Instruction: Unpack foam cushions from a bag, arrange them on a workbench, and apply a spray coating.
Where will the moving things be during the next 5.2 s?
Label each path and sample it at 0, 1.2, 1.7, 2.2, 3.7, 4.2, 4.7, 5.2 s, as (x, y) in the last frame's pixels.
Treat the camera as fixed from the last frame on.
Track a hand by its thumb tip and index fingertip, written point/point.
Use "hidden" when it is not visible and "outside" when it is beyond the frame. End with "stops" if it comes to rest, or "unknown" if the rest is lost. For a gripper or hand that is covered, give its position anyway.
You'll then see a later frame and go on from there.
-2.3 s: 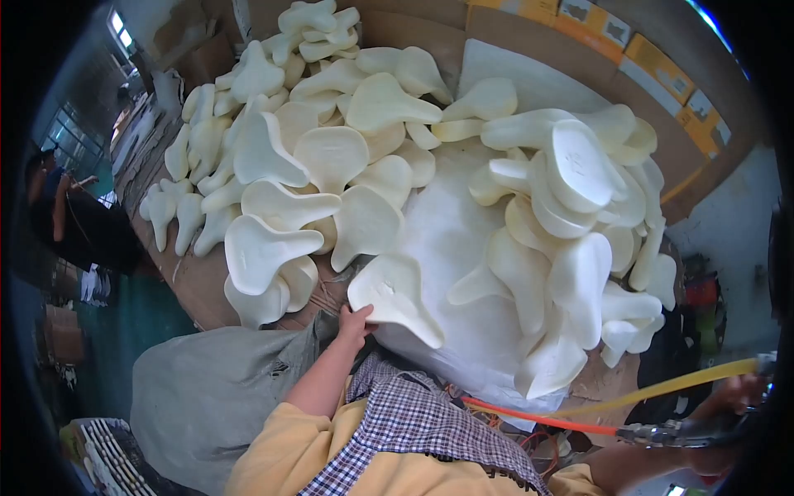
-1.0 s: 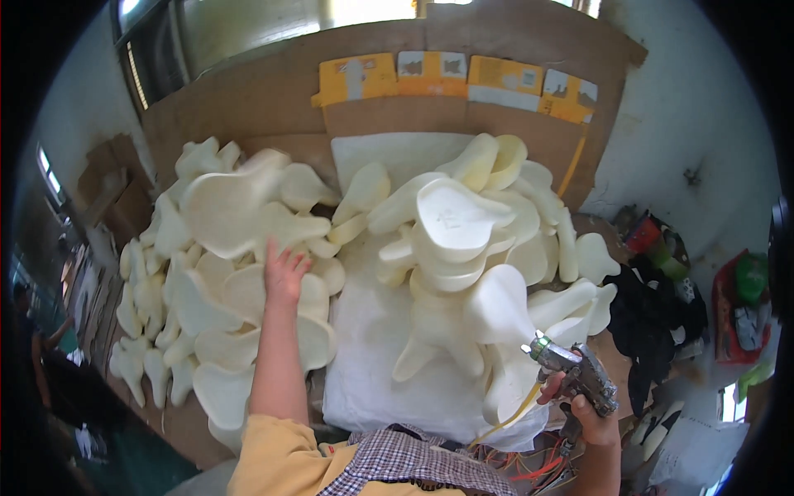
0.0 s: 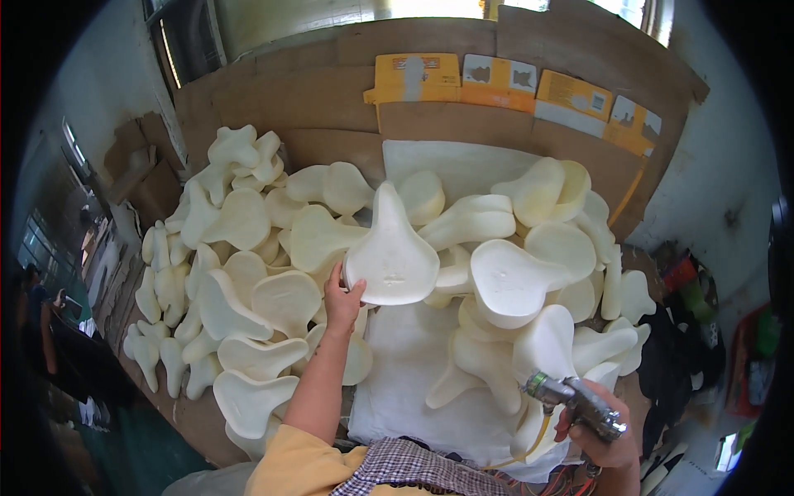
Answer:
metal spray gun: (581, 402) (533, 335) (541, 313) (520, 313) (568, 347) (491, 370) (504, 418) (526, 407)
white foam saddle cushion: (421, 197) (371, 222) (208, 175) (213, 184) hidden hidden hidden hidden
cream foam saddle cushion: hidden hidden (397, 230) (413, 190) (281, 169) stops
white foam saddle cushion: (471, 212) (471, 212) (471, 212) (471, 212) (449, 190) (378, 270) (389, 304) hidden
white foam saddle cushion: (476, 229) (476, 229) (476, 229) (476, 229) (449, 233) (407, 317) (387, 293) (368, 268)
left hand: (364, 281)/(345, 262) (362, 265)/(357, 245) (372, 230)/(368, 228) (392, 200)/(390, 200) (402, 189)/(402, 193) (373, 309)/(365, 297) (369, 338)/(360, 301) (341, 293)/(332, 265)
right hand: (571, 433)/(578, 382) (523, 364)/(533, 314) (532, 335)/(542, 299) (512, 334)/(519, 300) (558, 371)/(567, 333) (481, 398)/(488, 353) (495, 442)/(503, 401) (510, 434)/(524, 388)

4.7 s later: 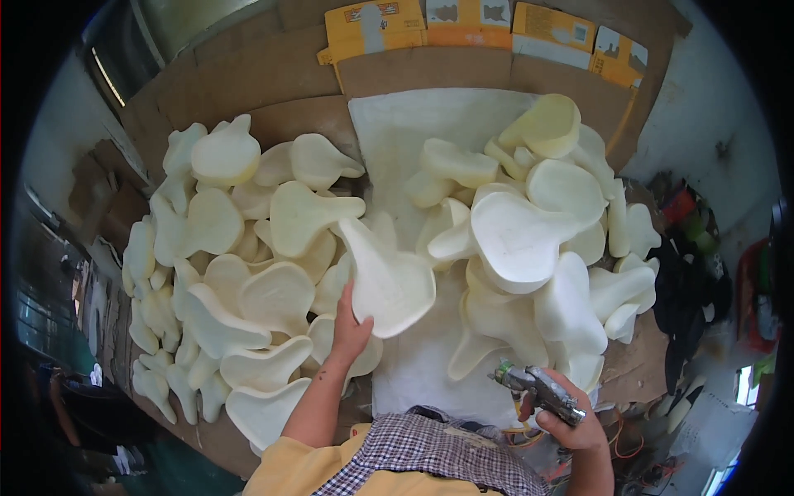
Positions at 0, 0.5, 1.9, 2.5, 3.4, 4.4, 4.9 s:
metal spray gun: (541, 391) (565, 378) (482, 333) (470, 324) (567, 373) (585, 371) (607, 354)
white foam saddle cushion: (381, 267) (354, 244) hidden hidden hidden hidden hidden
white foam saddle cushion: (521, 238) (521, 238) (521, 238) (521, 238) (521, 238) (378, 245) (187, 200)
left hand: (370, 319)/(352, 282) (329, 278)/(314, 249) (169, 216)/(174, 223) (208, 213)/(200, 210) (274, 219)/(262, 216) (346, 261)/(331, 245) (306, 237)/(310, 232)
right hand: (535, 419)/(536, 372) (554, 411)/(559, 356) (481, 355)/(482, 316) (459, 374)/(461, 300) (554, 416)/(566, 351) (580, 410)/(585, 347) (603, 388)/(605, 338)

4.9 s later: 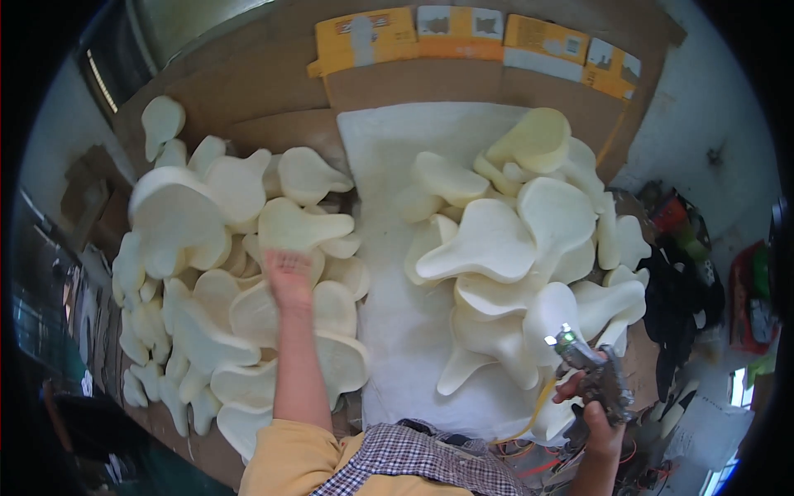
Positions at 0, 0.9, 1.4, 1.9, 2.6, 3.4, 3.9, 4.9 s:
metal spray gun: (593, 372) (537, 401) (550, 389) (563, 357) (583, 334) (556, 308) (591, 318) (583, 342)
white foam saddle cushion: (174, 217) (165, 241) (165, 241) (165, 241) (165, 241) hidden hidden hidden
white foam saddle cushion: (484, 242) (405, 349) (391, 309) (185, 165) stops
white foam saddle cushion: (449, 177) (449, 177) (449, 177) (449, 177) (404, 188) hidden hidden hidden
white foam saddle cushion: (419, 201) (419, 201) (419, 201) (419, 201) (418, 194) (416, 186) (387, 201) (172, 173)
cream foam saddle cushion: (428, 246) (428, 246) (428, 246) (428, 246) (428, 246) (428, 246) (428, 246) (415, 233)
left hand: (292, 254)/(296, 249) (390, 357)/(370, 318) (365, 316)/(358, 293) (392, 161)/(378, 161) (368, 213)/(351, 187) (388, 217)/(388, 215) (369, 251)/(354, 235) (392, 266)/(376, 255)
right hand: (589, 407)/(591, 355) (530, 434)/(533, 386) (538, 425)/(543, 370) (557, 386)/(560, 340) (583, 360)/(580, 316) (552, 335)/(552, 297) (585, 352)/(587, 301) (567, 382)/(580, 323)

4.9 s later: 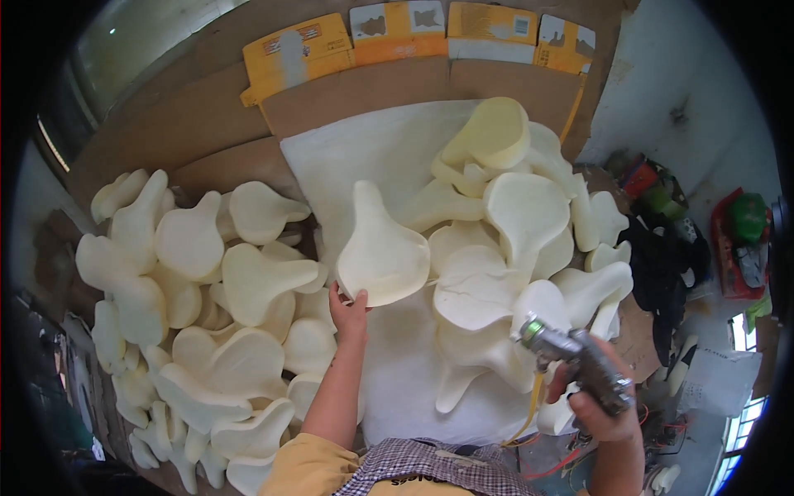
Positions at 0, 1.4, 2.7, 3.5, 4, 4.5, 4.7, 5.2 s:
metal spray gun: (581, 361) (616, 432) (663, 399) (674, 407) (688, 404) (676, 415) (672, 414) (683, 401)
creased white foam saddle cushion: (474, 288) (324, 304) hidden hidden hidden hidden hidden hidden
white foam saddle cushion: (541, 308) (541, 308) (473, 310) hidden hidden hidden hidden hidden
white foam saddle cushion: hidden (557, 401) (557, 401) (572, 384) hidden hidden hidden hidden
white foam saddle cushion: hidden hidden hidden hidden (564, 384) outside outside hidden
white foam saddle cushion: hidden hidden hidden hidden (629, 399) (596, 376) (577, 368) (580, 382)
left hand: (364, 292)/(346, 282) (280, 317)/(262, 295) (467, 362)/(439, 337) (544, 414)/(531, 395) (503, 407)/(491, 387) (525, 378)/(503, 378) (514, 382)/(491, 382) (520, 392)/(500, 386)
right hand: (569, 406)/(575, 339) (608, 457)/(612, 418) (662, 420)/(660, 388) (679, 426)/(669, 396) (687, 428)/(684, 392) (679, 429)/(671, 399) (674, 432)/(669, 404) (685, 417)/(679, 386)

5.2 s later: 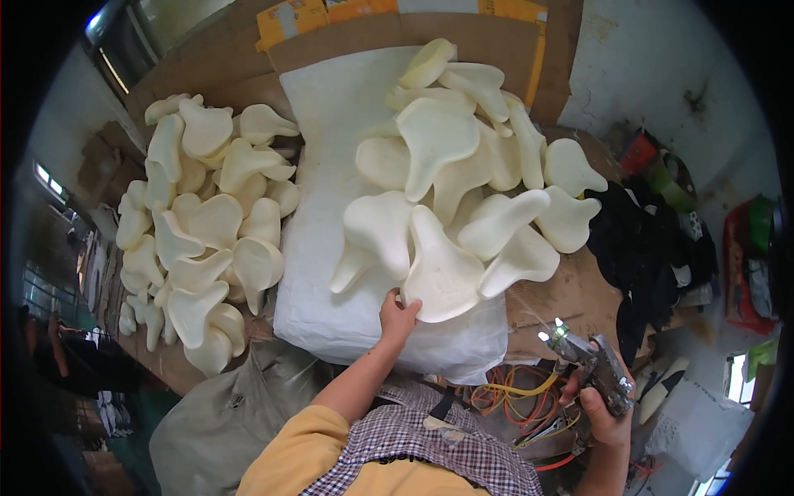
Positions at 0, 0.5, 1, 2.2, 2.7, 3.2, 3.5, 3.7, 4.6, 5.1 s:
metal spray gun: (593, 367) (545, 355) (479, 354) (459, 319) (467, 268) (583, 266) (533, 287) (511, 253) (566, 96) (477, 171)
white foam saddle cushion: (440, 273) (176, 41) (183, 84) hidden hidden hidden hidden hidden hidden hidden
white foam saddle cushion: (378, 227) (378, 227) (371, 189) (196, 82) (196, 82) hidden hidden hidden hidden hidden
white foam saddle cushion: (351, 265) (351, 265) (351, 265) (371, 229) (251, 175) (233, 102) (267, 105) stops
white foam saddle cushion: (437, 136) (437, 136) (437, 136) (437, 136) (437, 136) (434, 148) (410, 152) (372, 172) (167, 57) (169, 73)
yellowish foam saddle cushion: (427, 63) (427, 63) (427, 63) (427, 63) (427, 63) (427, 63) (427, 63) (427, 63) (423, 68) (339, 184)
left hand: (418, 302)/(404, 292) (329, 216)/(315, 178) (355, 219)/(343, 189) (348, 228)/(344, 219) (235, 196)/(240, 192) (410, 150)/(403, 133) (389, 165)/(380, 150) (352, 185)/(350, 176) (422, 81)/(424, 94) (321, 199)/(326, 189)
right hand: (587, 391)/(592, 342) (534, 382)/(544, 336) (457, 386)/(481, 336) (434, 354)/(461, 301) (451, 305)/(468, 252) (572, 288)/(583, 253) (525, 312)/(532, 278) (492, 283)/(507, 250) (555, 96)/(589, 99) (465, 189)/(485, 167)

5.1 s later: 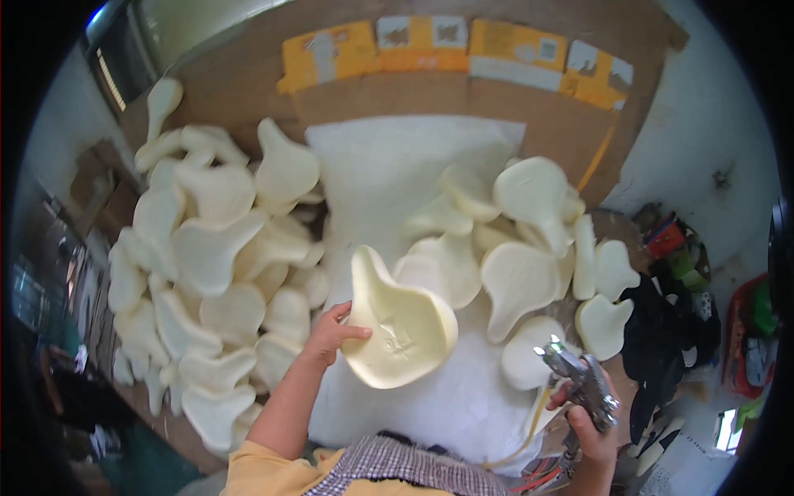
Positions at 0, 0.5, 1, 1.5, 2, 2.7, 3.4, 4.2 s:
metal spray gun: (581, 378) (503, 463) (530, 483) (559, 474) (534, 459) (585, 414) (553, 392) (581, 390)
yellowish foam saddle cushion: (397, 327) (385, 349) (385, 362) (184, 154) (226, 155) stops
white foam saddle cushion: (419, 274) (419, 274) (419, 274) (393, 323) (390, 315) hidden hidden hidden
white foam saddle cushion: (437, 217) (437, 217) (437, 217) (437, 217) (437, 217) (428, 222) (378, 210) hidden
white foam saddle cushion: (454, 263) (454, 263) (454, 263) (454, 263) (454, 263) (454, 263) (454, 263) (436, 273)
left hand: (368, 331)/(366, 309) (377, 366)/(353, 356) (375, 374)/(367, 364) (374, 306)/(367, 289) (359, 303)/(348, 278) (404, 207)/(401, 220) (357, 229)/(328, 213) (410, 279)/(405, 261)
right hand: (574, 413)/(581, 361) (493, 488)/(504, 447) outside/(529, 468) outside/(562, 455) (523, 486)/(533, 442) (571, 438)/(585, 404) (541, 424)/(553, 374) (562, 425)/(580, 377)

